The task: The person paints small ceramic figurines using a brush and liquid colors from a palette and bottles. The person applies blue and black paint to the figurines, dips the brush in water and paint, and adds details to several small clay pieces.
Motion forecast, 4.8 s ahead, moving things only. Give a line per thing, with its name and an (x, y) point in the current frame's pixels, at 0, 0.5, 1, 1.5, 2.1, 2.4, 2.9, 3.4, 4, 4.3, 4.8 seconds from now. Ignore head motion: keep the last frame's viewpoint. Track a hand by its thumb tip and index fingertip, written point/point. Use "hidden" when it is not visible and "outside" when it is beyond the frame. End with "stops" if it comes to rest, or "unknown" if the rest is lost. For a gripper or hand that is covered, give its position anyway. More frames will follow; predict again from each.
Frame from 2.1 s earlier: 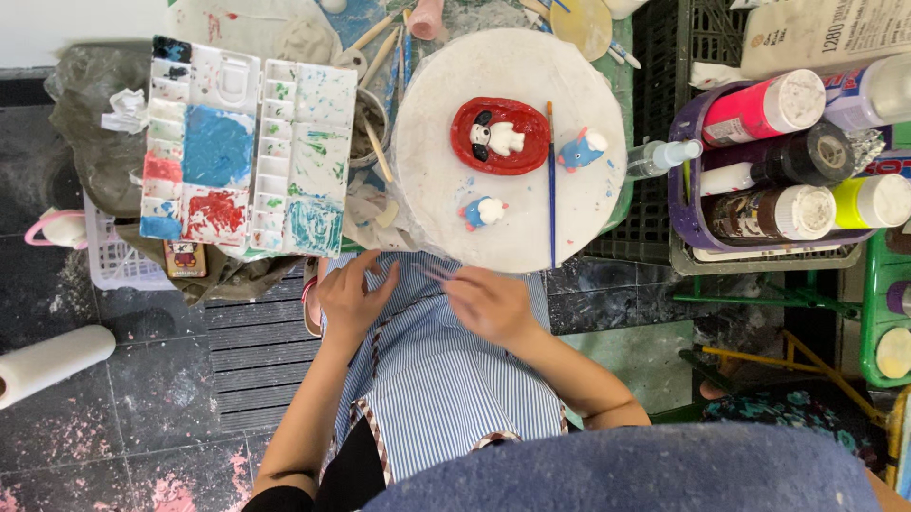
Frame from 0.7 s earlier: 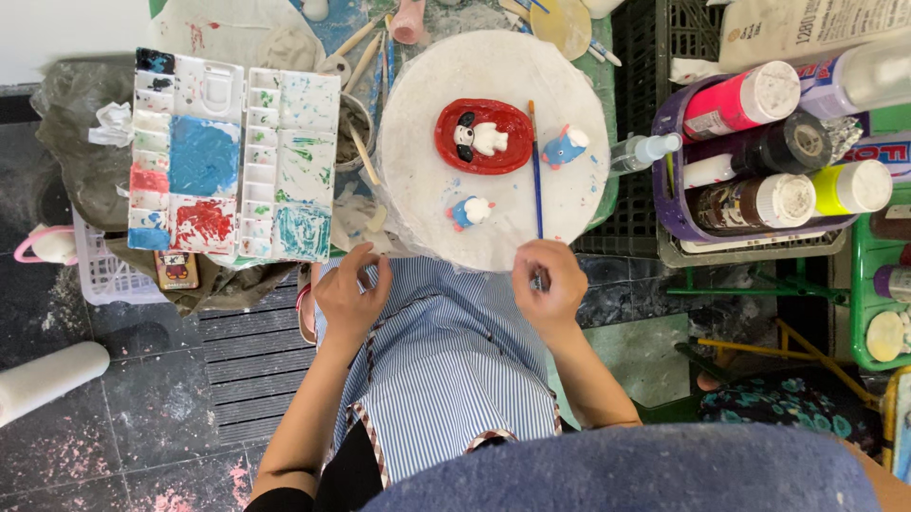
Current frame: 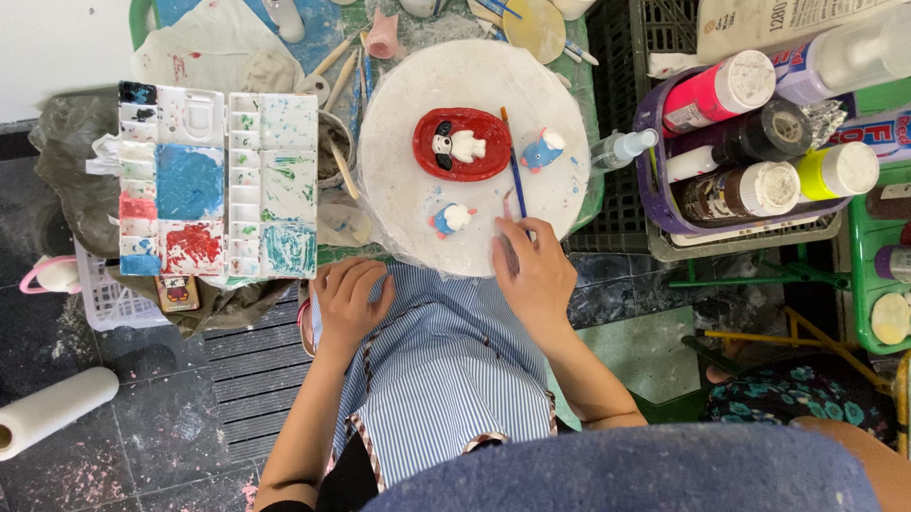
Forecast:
blue-handled paintbrush: (517, 182) (517, 182) (582, 195) (547, 191) (558, 170) (558, 168) (562, 167) (567, 184) (393, 298) (382, 294) (390, 277)
left hand: (388, 272)/(381, 269) (412, 257)/(410, 250) (414, 253)/(409, 242) (411, 251)/(407, 240) (411, 251)/(406, 240) (410, 249)/(406, 239) (411, 252)/(407, 240) (395, 269)/(394, 263) (355, 268)/(335, 263) (353, 264)/(333, 240) (353, 263)/(327, 242)
right hand: (502, 241)/(506, 222) (544, 247)/(526, 237) (606, 233)/(619, 223) (577, 205)/(578, 201) (602, 172)/(602, 169) (599, 167)/(601, 165) (607, 170)/(608, 165) (638, 177)/(627, 175) (411, 327)/(407, 318) (387, 313)/(389, 303) (391, 286)/(409, 279)

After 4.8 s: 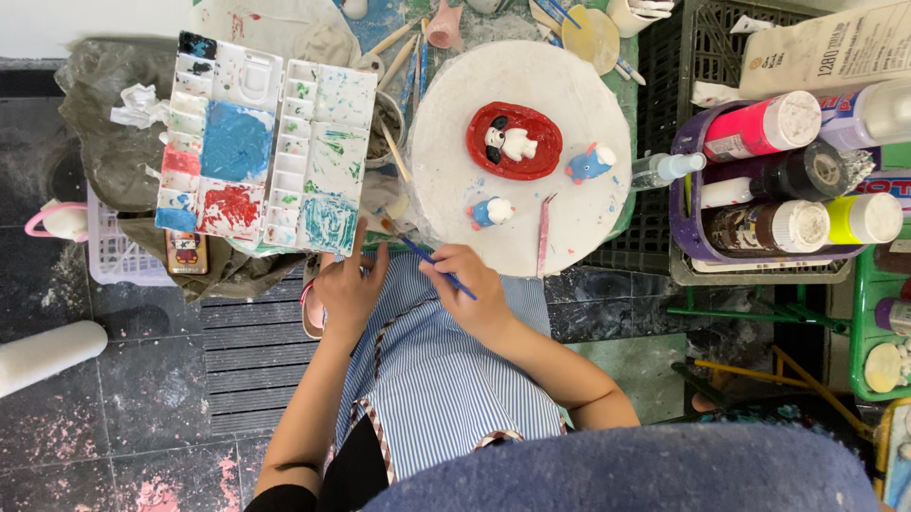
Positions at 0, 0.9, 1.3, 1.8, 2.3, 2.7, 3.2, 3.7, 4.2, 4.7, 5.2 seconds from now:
blue-handled paintbrush: (428, 259) (606, 204) (405, 128) (338, 130) (601, 159) (559, 222) (545, 227) (563, 215) (578, 220) (597, 210) (598, 215)
left hand: (381, 243)/(360, 218) (387, 249)/(376, 228) (390, 252)/(382, 231) (388, 247)/(384, 229) (387, 247)/(390, 227) (389, 250)/(386, 224) stops
right hand: (423, 268)/(444, 264) (621, 207)/(626, 203) (408, 129)/(406, 120) (342, 133)/(338, 128) (610, 145)/(610, 137) (559, 224)/(554, 214) (544, 228)/(542, 216) (553, 211)/(554, 209) (577, 214)/(574, 214) (603, 203)/(589, 202) (605, 208)/(593, 203)

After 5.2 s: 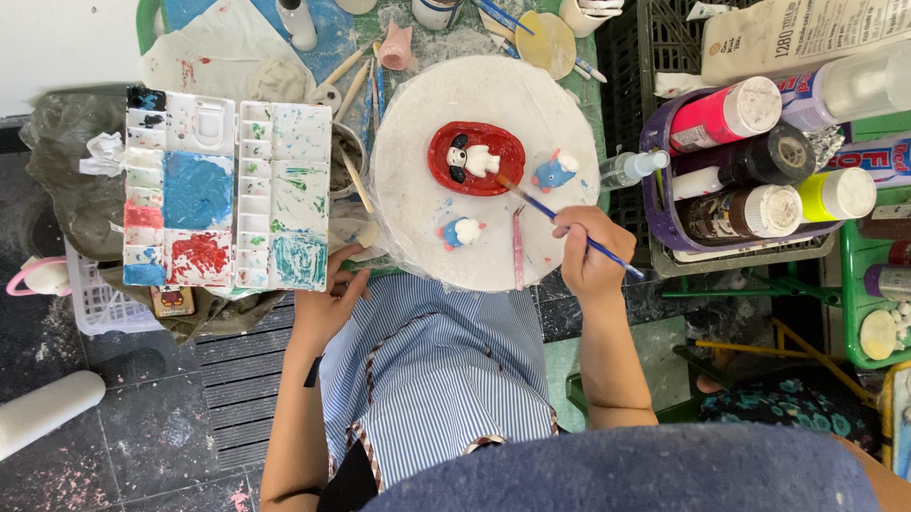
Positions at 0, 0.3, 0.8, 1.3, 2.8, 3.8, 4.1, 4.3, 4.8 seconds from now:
blue-handled paintbrush: (569, 226) (571, 225) (547, 238) (568, 222) (559, 220) (547, 221) (532, 215) (542, 218) (554, 163)
right hand: (576, 219)/(564, 214) (583, 222)/(571, 217) (541, 226)/(540, 224) (570, 213)/(558, 211) (561, 208)/(551, 211) (540, 214)/(542, 212) (532, 213)/(531, 209) (537, 211)/(537, 209) (537, 152)/(538, 158)

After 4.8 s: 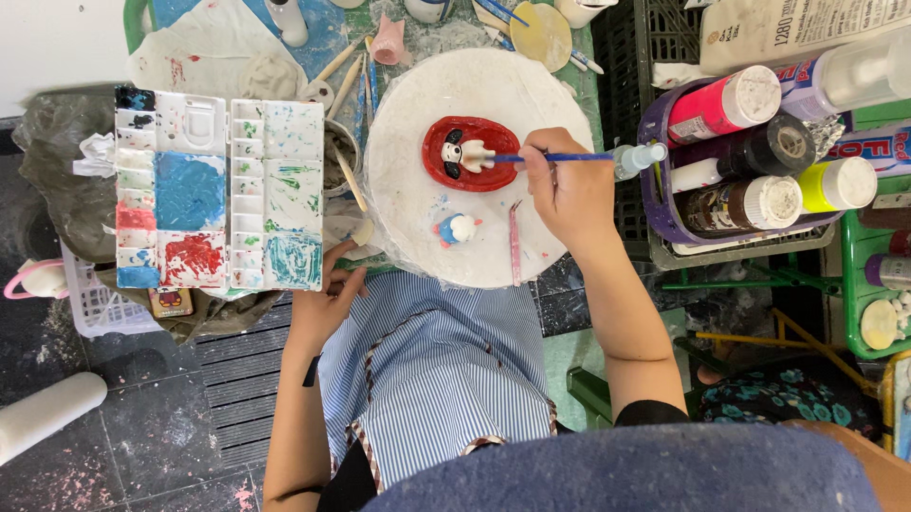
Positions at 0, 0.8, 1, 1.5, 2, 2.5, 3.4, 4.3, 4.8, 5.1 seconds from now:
blue-handled paintbrush: (548, 158) (586, 185) (601, 200) (577, 192) (529, 170) (570, 200) (583, 195) (539, 186) (509, 164) (577, 172)
right hand: (531, 146)/(532, 153) (593, 175)/(579, 178) (612, 194)/(601, 189) (600, 190)/(590, 188) (531, 176)/(535, 168) (562, 191)/(568, 192) (566, 183)/(575, 184) (549, 177)/(534, 178) (515, 157)/(504, 158) (578, 160)/(559, 162)

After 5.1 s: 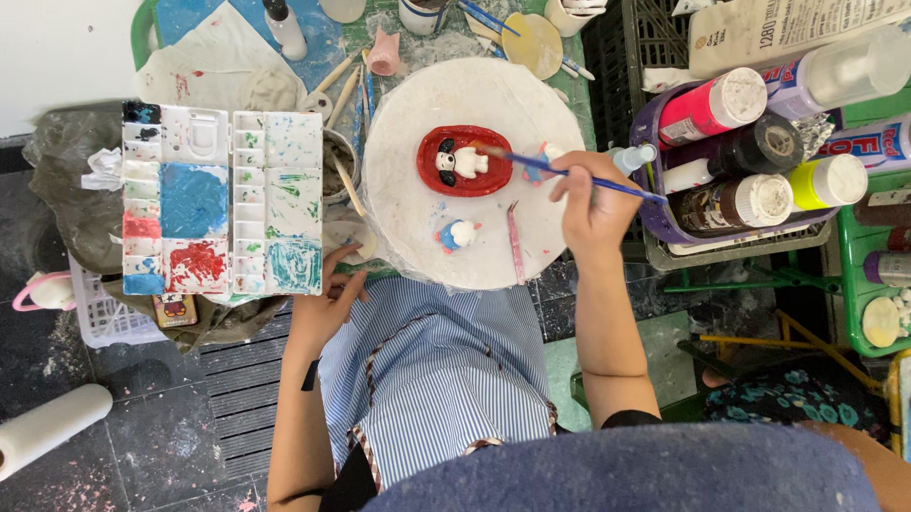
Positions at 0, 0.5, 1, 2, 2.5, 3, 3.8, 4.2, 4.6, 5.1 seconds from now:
blue-handled paintbrush: (572, 174) (586, 173) (586, 203) (600, 194) (600, 210) (576, 234) (548, 257) (625, 214) (613, 212) (527, 149)
left hand: (364, 276)/(358, 246) (363, 275)/(355, 246) (363, 273)/(354, 244) (363, 273)/(355, 244) (363, 274)/(354, 245) (361, 273)/(353, 244) (363, 275)/(355, 247) (393, 294)/(386, 285) (410, 224)/(397, 201) (416, 201)/(413, 116)
right hand: (572, 163)/(554, 165) (591, 168)/(576, 169) (595, 195)/(582, 195) (613, 190)/(600, 190) (606, 201)/(595, 197) (583, 229)/(572, 223) (558, 258)/(547, 247) (600, 250)/(599, 231) (556, 232)/(581, 234) (502, 202)/(516, 169)

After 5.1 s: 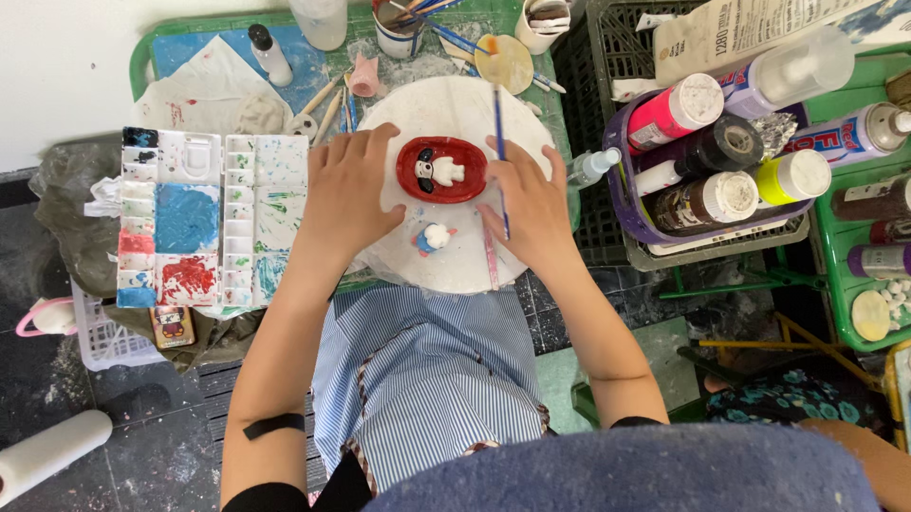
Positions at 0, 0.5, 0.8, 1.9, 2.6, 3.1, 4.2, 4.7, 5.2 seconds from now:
blue-handled paintbrush: (501, 156) (492, 143) (553, 193) (517, 233) (506, 228) (510, 203) (535, 221) (523, 226) (548, 222)
pink curved tweezers: (491, 253) (491, 253) (491, 253) (491, 253) (491, 253) (491, 253) (498, 238) (494, 247) (507, 237)
red clay tub with dog figurine: (443, 169) (443, 169) (443, 169) (443, 169) (443, 152) (441, 138) (428, 132) stops
small blue and white figurine: (433, 238) (433, 238) (433, 238) (433, 238) (433, 238) (433, 238) (436, 237) (450, 188) (455, 195)
left hand: (400, 210)/(392, 130) (410, 216)/(398, 125) (412, 216)/(396, 126) (418, 217)/(391, 130) (415, 216)/(391, 132) (415, 216)/(389, 131) (449, 261)/(414, 213) (461, 205)/(428, 159) (455, 231)/(418, 178)
right hand: (482, 207)/(492, 175) (480, 203)/(481, 171) (549, 214)/(540, 201) (513, 233)/(509, 230) (500, 231)/(500, 224) (499, 203)/(500, 199) (498, 253)/(520, 238) (494, 257)/(510, 245) (512, 250)/(533, 246)

